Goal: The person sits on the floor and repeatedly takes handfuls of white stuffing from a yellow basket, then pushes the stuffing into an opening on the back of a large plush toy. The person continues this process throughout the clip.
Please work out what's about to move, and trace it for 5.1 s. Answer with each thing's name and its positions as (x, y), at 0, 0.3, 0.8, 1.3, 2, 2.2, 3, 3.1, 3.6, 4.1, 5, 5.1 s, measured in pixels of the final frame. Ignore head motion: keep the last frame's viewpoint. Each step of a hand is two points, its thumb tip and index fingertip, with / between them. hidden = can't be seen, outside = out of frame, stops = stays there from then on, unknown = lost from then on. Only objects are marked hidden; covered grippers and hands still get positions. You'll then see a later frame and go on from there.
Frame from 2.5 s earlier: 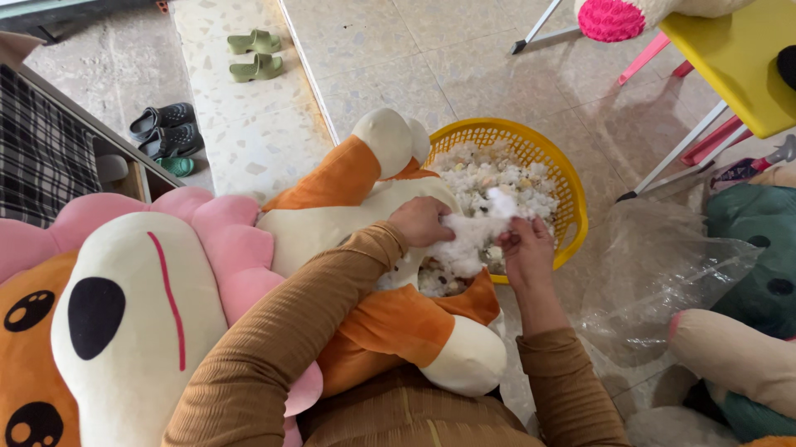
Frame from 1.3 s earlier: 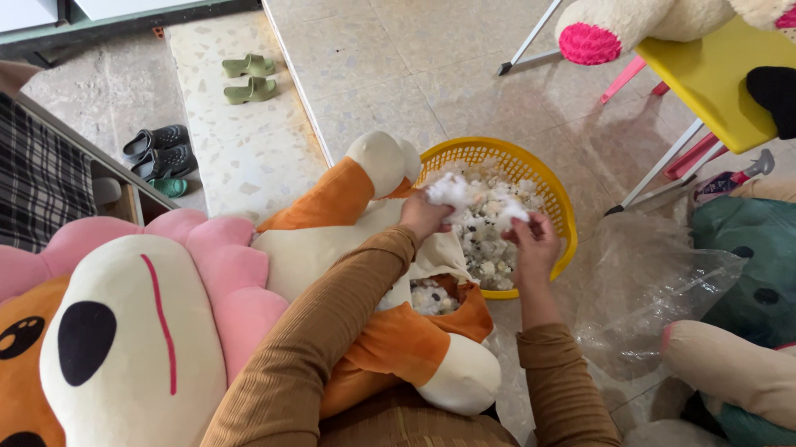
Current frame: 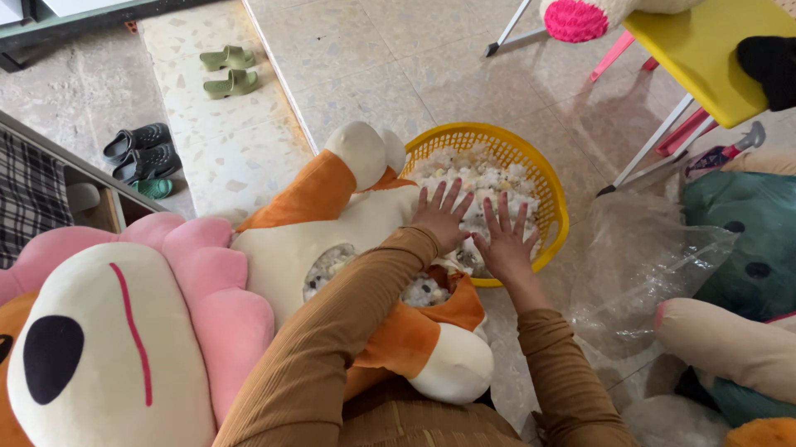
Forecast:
large orange lion plush toy with pink mane: (224, 304) (217, 304) (217, 311) (221, 312) (223, 308) (223, 308) (223, 308) (223, 308) (221, 314) (214, 314) stops
handful of white stuffing: hidden (421, 287) (433, 273) (435, 255) (445, 223) (445, 210) hidden hidden hidden hidden hidden hidden
left hand: (470, 234)/(471, 192) (445, 232)/(445, 209) (424, 290)/(426, 269) (415, 262)/(416, 249) (439, 230)/(440, 221) (446, 230)/(442, 214) (479, 206)/(455, 171) (472, 213)/(459, 192) (404, 303)/(408, 294) (398, 303)/(398, 295) (402, 302)/(401, 288) (410, 297)/(412, 281)
right hand: (473, 236)/(488, 199) (457, 257)/(454, 242) (450, 262)/(447, 254) (515, 226)/(518, 217) (468, 251)/(489, 202) (463, 248)/(471, 211) (489, 242)/(505, 200) (485, 243)/(494, 211) (396, 310)/(398, 279) (414, 321)/(407, 301) (420, 297)/(415, 290) (423, 283)/(416, 277)

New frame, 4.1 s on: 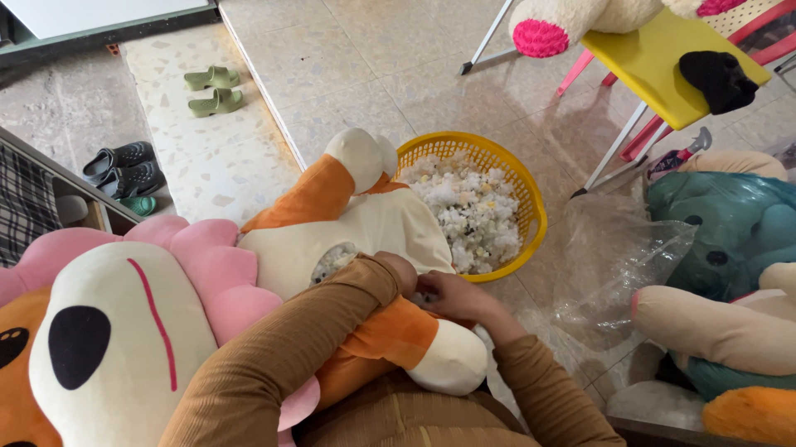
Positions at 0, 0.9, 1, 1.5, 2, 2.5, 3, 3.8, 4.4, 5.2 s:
handful of white stuffing: hidden hidden (431, 270) (429, 258) (438, 245) hidden hidden hidden hidden hidden
left hand: (402, 295)/(401, 288) (407, 293)/(404, 281) (415, 287)/(415, 273) (422, 253)/(425, 246) (427, 251)/(436, 239) (418, 307)/(427, 289) (430, 279)/(432, 275) (411, 272)/(427, 252) (427, 267)/(417, 247) (431, 229)/(426, 228)
right hand: (422, 307)/(413, 289) (425, 286)/(419, 280) (426, 273)/(420, 268) (436, 247)/(431, 240) (440, 241)/(437, 233) (478, 208)/(492, 190) (462, 245)/(453, 229) (437, 267)/(440, 239) (487, 227)/(495, 208) (450, 245)/(449, 229)

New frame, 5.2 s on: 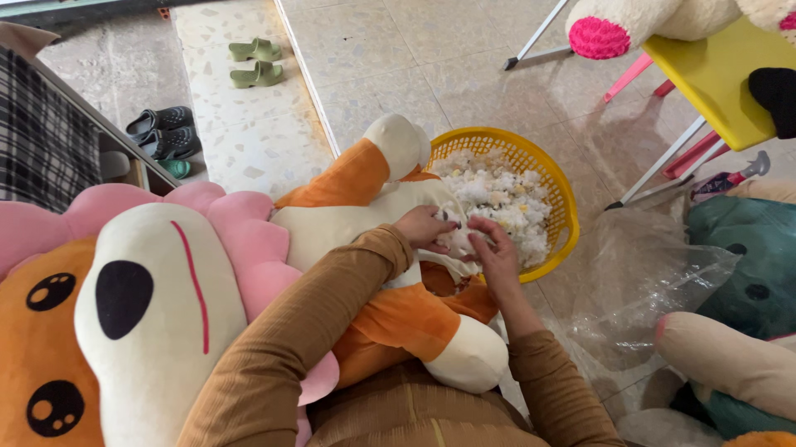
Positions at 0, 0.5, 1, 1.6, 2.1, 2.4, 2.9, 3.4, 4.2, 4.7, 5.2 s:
handful of white stuffing: hidden hidden hidden hidden (439, 264) (440, 271) (452, 266) (459, 263) (447, 266) (454, 263) (448, 263)
left hand: (456, 223)/(450, 221) (480, 228)/(481, 194) (438, 246)/(443, 235) (452, 239)/(453, 236) (435, 241)/(433, 236) (422, 248)/(424, 237) (437, 271)/(448, 242) (441, 255)/(448, 248) (440, 268)/(446, 248) (445, 278)/(447, 245) (446, 252)/(460, 229)
right hand: (474, 240)/(475, 224) (499, 228)/(506, 203) (459, 254)/(451, 251) (399, 278)/(393, 260) (425, 267)/(425, 244) (441, 294)/(443, 239) (470, 281)/(468, 241) (491, 247)/(491, 238) (525, 229)/(529, 220) (490, 234)/(503, 204) (466, 258)/(464, 238)

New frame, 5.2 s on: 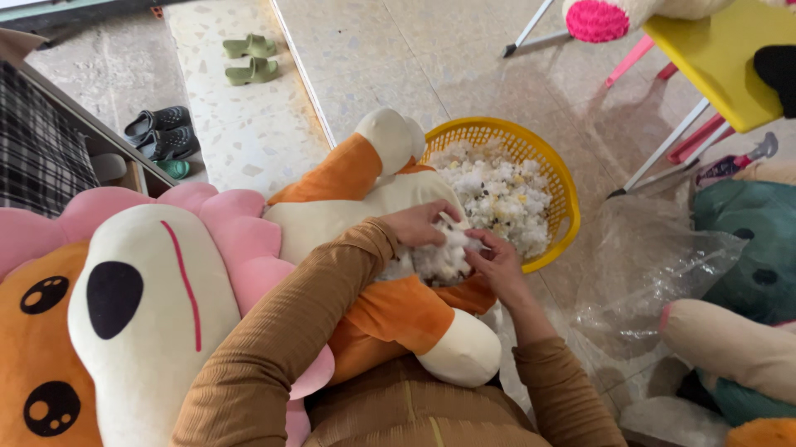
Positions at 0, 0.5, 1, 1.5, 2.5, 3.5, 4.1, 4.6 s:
handful of white stuffing: (445, 253) (454, 237) (512, 204) (446, 254) (474, 235) (455, 190) (521, 168) hidden
left hand: (443, 242)/(457, 219) (444, 253)/(446, 224) (447, 264)/(448, 238) (438, 275)/(447, 240) (435, 253)/(438, 249) (451, 198)/(446, 189) (505, 174)/(500, 127) (466, 225)/(458, 214)
right hand: (464, 248)/(462, 228) (479, 242)/(479, 220) (513, 209)/(518, 197) (495, 221)/(507, 192) (491, 229)/(495, 217) (517, 223)/(517, 210) (518, 195)/(543, 159) (480, 240)/(478, 221)

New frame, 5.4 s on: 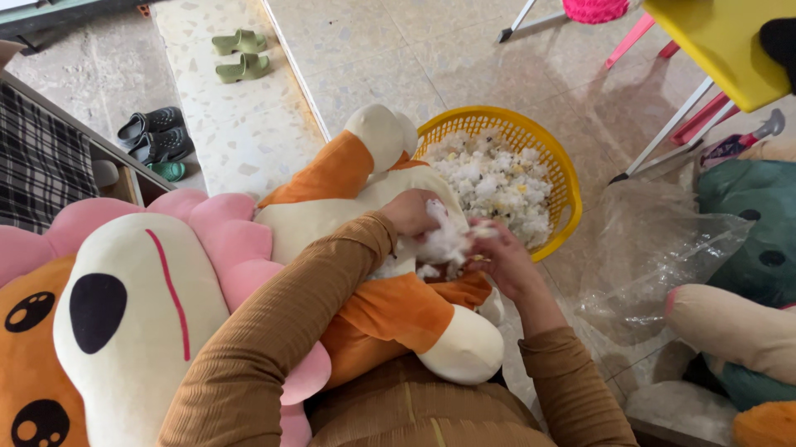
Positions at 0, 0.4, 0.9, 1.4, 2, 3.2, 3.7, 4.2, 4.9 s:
handful of white stuffing: (448, 238) (452, 249) (494, 231) (515, 211) hidden hidden hidden hidden hidden
handful of white stuffing: hidden hidden hidden hidden (428, 260) (435, 241) (433, 240) (454, 222) (442, 205)
left hand: (440, 226)/(446, 215) (440, 280)/(448, 228) (428, 274)/(429, 251) (426, 277)/(441, 250) (405, 277)/(424, 249) (415, 227)/(430, 222) (424, 238)/(435, 224) (459, 233)/(455, 205) (440, 216)/(436, 198)
right hand: (479, 243)/(475, 224) (448, 260)/(447, 237) (499, 225)/(499, 214) (509, 222)/(528, 198) (431, 275)/(431, 256) (461, 248)/(459, 239) (448, 254)/(446, 235) (454, 237)/(459, 220) (497, 204)/(522, 174)

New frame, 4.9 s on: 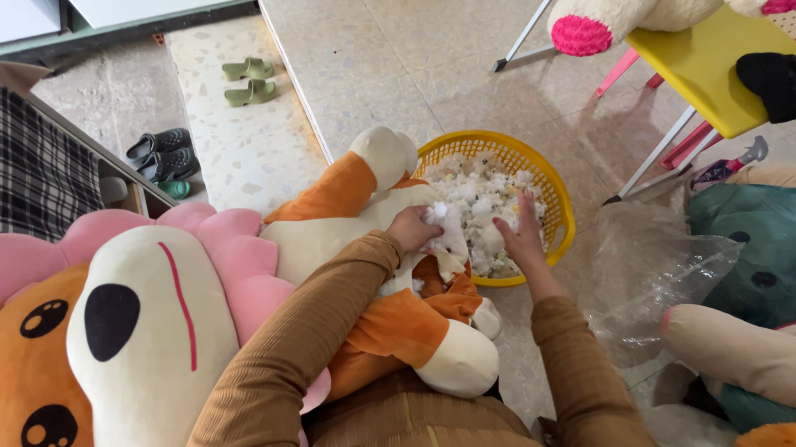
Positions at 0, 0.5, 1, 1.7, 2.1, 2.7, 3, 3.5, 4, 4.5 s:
handful of white stuffing: (443, 221) (448, 217) (455, 202) (478, 209) (452, 221) (495, 201) hidden hidden hidden hidden
left hand: (442, 231)/(437, 214) (446, 222)/(444, 208) (450, 216)/(449, 204) (446, 230)/(440, 216) (447, 198)/(456, 206) (456, 219)/(447, 208) (415, 280)/(410, 263) (424, 254)/(421, 243) (440, 253)/(432, 240) (440, 259)/(434, 247)
right hand: (496, 221)/(520, 192) (464, 247)/(462, 237) (512, 206)/(517, 188) (521, 214)/(530, 196) (459, 245)/(470, 206) (495, 221)/(518, 202) (465, 249)/(459, 243) (401, 295)/(394, 272) (413, 297)/(406, 284) (408, 310)/(396, 290)

